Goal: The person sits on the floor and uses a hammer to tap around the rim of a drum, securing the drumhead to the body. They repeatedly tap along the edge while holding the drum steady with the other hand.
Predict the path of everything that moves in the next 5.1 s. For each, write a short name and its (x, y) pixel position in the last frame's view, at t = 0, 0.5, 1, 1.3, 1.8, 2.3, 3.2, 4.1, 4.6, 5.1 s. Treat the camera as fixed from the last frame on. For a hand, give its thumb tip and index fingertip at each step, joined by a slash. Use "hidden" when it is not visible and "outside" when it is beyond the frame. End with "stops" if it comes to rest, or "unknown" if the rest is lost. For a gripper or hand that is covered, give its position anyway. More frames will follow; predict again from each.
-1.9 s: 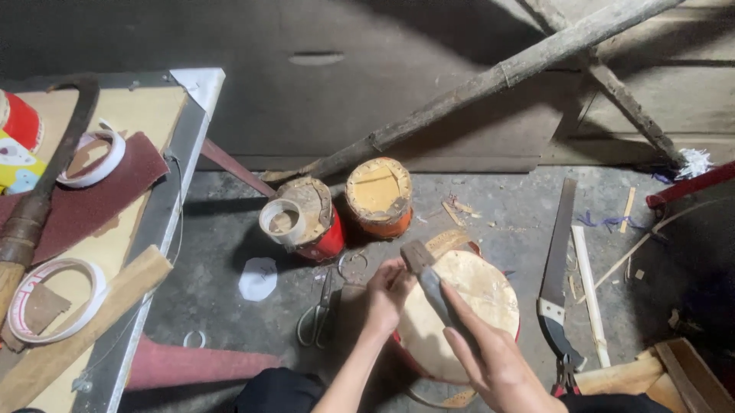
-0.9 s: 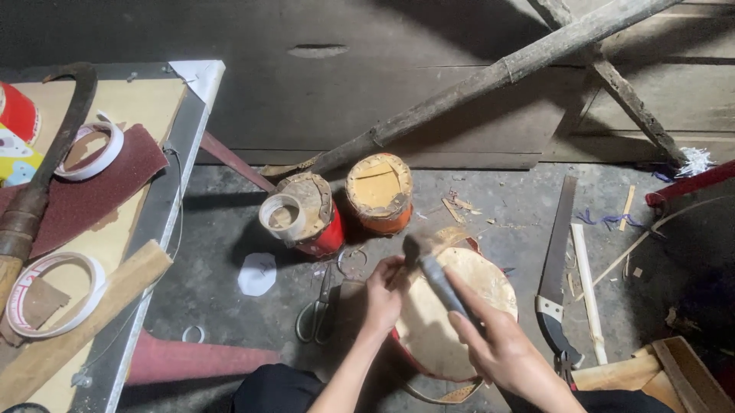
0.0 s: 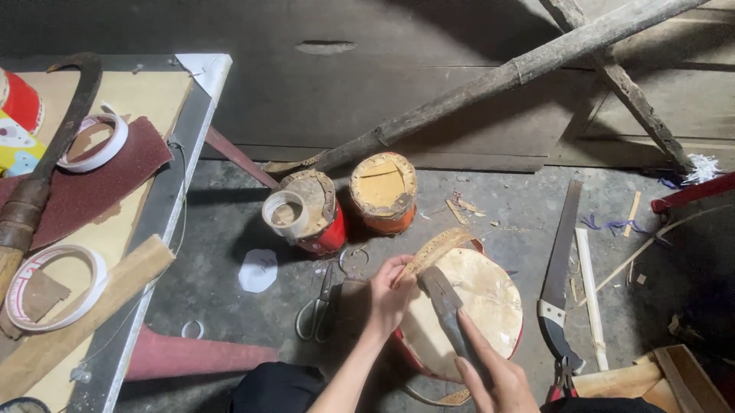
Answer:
claw hammer: (452, 321) (449, 315) (479, 316) (487, 328) (476, 324) (452, 312) (445, 300) (452, 297) (444, 298) (526, 305)
curved tan strip: (440, 243) (440, 243) (438, 244) (441, 243) (441, 243) (447, 240) (449, 237) (452, 235) (451, 236) (439, 240)
right hand: (458, 363)/(458, 312) (452, 352)/(454, 303) (483, 354)/(485, 304) (491, 364)/(492, 314) (479, 362)/(482, 310) (457, 351)/(459, 301) (454, 342)/(452, 290) (460, 338)/(461, 284) (453, 339)/(453, 286) (507, 333)/(528, 284)

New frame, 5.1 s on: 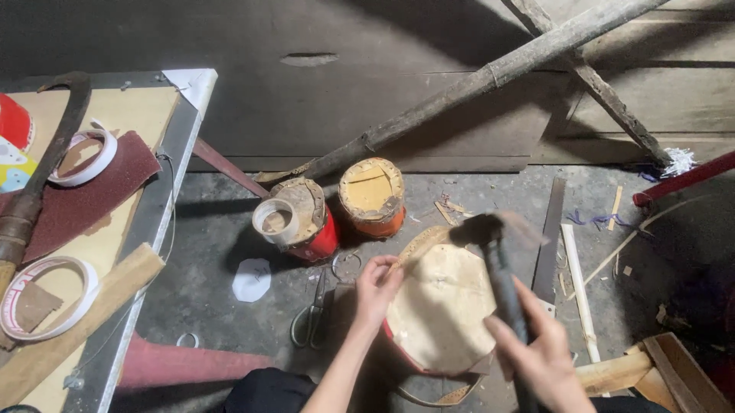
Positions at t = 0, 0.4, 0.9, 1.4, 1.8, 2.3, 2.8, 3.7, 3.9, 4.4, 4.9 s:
claw hammer: (505, 296) (552, 321) (516, 333) (514, 380) (538, 398) (564, 375) (492, 324) (455, 315) (461, 316) (452, 316) (446, 311)
large red drum with pale drumhead: (441, 309) (453, 318) (450, 327) (444, 352) (452, 360) (451, 352) (446, 340) stops
curved tan strip: (424, 240) (425, 247) (422, 255) (428, 268) (446, 278) (453, 275) (443, 274) (470, 271) (474, 270) (470, 271) (465, 272)
left hand: (402, 273)/(397, 263) (401, 272)/(401, 267) (368, 301)/(380, 291) (366, 292)/(406, 294) (394, 290)/(403, 283) (417, 290)/(420, 274) (418, 293)/(424, 273) (424, 288)/(423, 276) (426, 291)/(426, 273) (425, 287)/(423, 278) (421, 286)/(419, 284)
right hand: (489, 324)/(508, 277) (536, 307)/(548, 278) (511, 314)/(515, 299) (501, 372)/(522, 336) (521, 391)/(543, 371) (532, 385)/(565, 363) (488, 367)/(486, 300) (456, 343)/(458, 294) (461, 345)/(463, 294) (452, 343)/(454, 293) (448, 338)/(447, 288)

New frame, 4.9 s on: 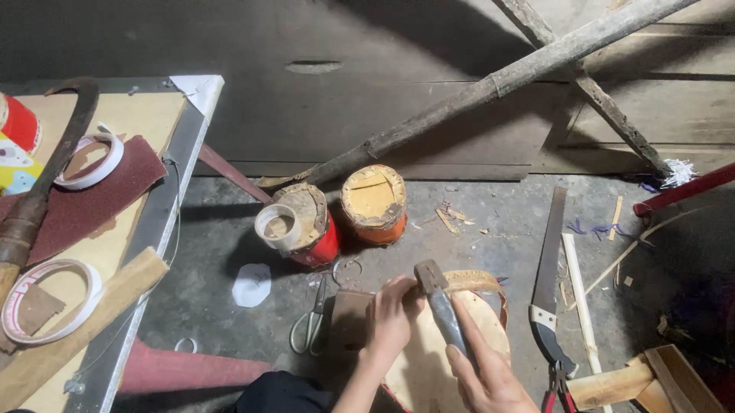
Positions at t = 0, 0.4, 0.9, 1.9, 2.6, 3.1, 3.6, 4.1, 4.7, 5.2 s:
claw hammer: (447, 319) (449, 320) (448, 323) (447, 323) (466, 333) (454, 324) (462, 323) (456, 322) (460, 326) (467, 330)
right hand: (449, 346)/(447, 295) (450, 343)/(451, 295) (452, 353)/(455, 302) (452, 351)/(453, 301) (472, 368)/(479, 315) (456, 348)/(458, 299) (461, 345)/(465, 299) (455, 342)/(458, 296) (460, 353)/(462, 301) (471, 361)/(476, 303)

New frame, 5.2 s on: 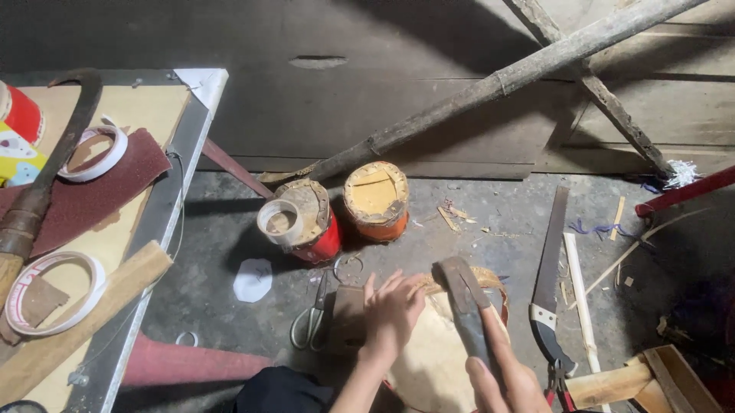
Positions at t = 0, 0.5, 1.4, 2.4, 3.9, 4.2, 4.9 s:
claw hammer: (471, 328) (470, 324) (498, 337) (499, 330) (550, 345) (507, 337) (502, 336)
curved tan strip: (482, 275) (483, 276) (442, 287) (444, 286) (457, 283) (444, 285) (445, 283)
left hand: (421, 290)/(425, 279) (418, 293)/(422, 282) (414, 276)/(424, 284) (427, 293)/(430, 287) stops
right hand: (475, 359)/(480, 301) (474, 353)/(473, 300) (496, 343)/(496, 296) (497, 344)/(498, 297) (544, 366)/(547, 305) (502, 356)/(506, 301) (498, 351)/(500, 305)

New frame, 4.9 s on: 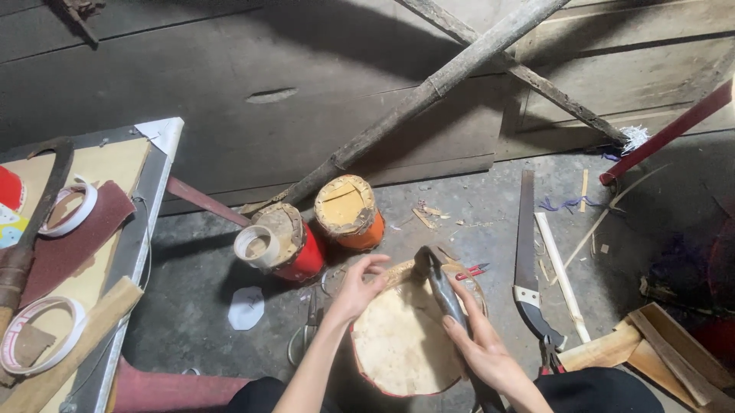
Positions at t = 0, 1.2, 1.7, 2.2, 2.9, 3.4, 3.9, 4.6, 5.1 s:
claw hammer: (451, 306) (445, 300) (445, 301) (443, 301) (436, 298) (403, 299) (408, 295) stops
curved tan strip: (403, 270) (403, 269) (401, 269) (399, 269) (397, 271) (424, 261) (427, 261) stops
left hand: (385, 281)/(391, 260) (386, 285)/(391, 265) (388, 285)/(389, 273) (390, 279)/(388, 276) (390, 274)/(388, 280) (388, 269)/(385, 286) (391, 275)/(386, 284) (388, 273)/(387, 282) (380, 273)/(384, 292)
right hand: (447, 319)/(449, 280) (444, 316)/(446, 276) (445, 319)/(445, 278) (443, 318)/(445, 276) (434, 319)/(438, 275) (406, 324)/(400, 280) (411, 323)/(406, 275) (405, 318)/(402, 274) (411, 328)/(407, 280)

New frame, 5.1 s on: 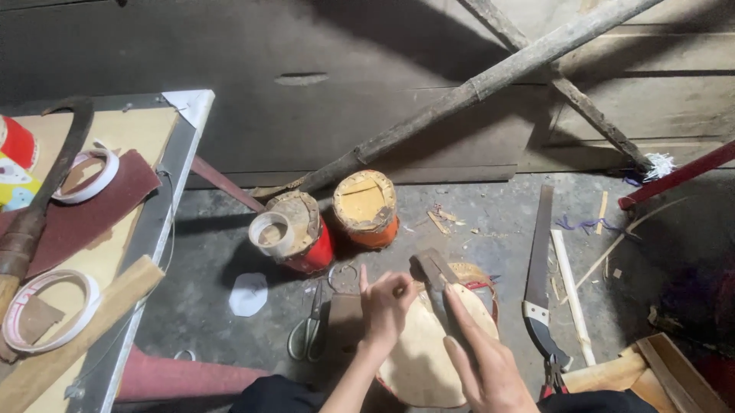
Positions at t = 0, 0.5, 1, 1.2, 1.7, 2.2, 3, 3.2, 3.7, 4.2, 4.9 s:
claw hammer: (447, 309) (448, 308) (442, 307) (452, 308) (441, 308) (444, 308) (445, 310) (446, 308) (448, 308) (444, 310) (456, 323)
left hand: (409, 279)/(411, 299) (411, 278)/(415, 291) (420, 279)/(417, 290) (410, 279)/(413, 294) (411, 282)/(413, 287) (411, 277)/(413, 293) (413, 292)/(411, 275) stops
right hand: (448, 344)/(447, 292) (447, 343)/(448, 292) (442, 337)/(439, 286) (455, 343)/(454, 288) (441, 336)/(439, 286) (447, 341)/(444, 288) (445, 336)/(444, 290) (446, 333)/(445, 287) (450, 336)/(448, 288) (443, 339)/(442, 292) (454, 355)/(454, 309)

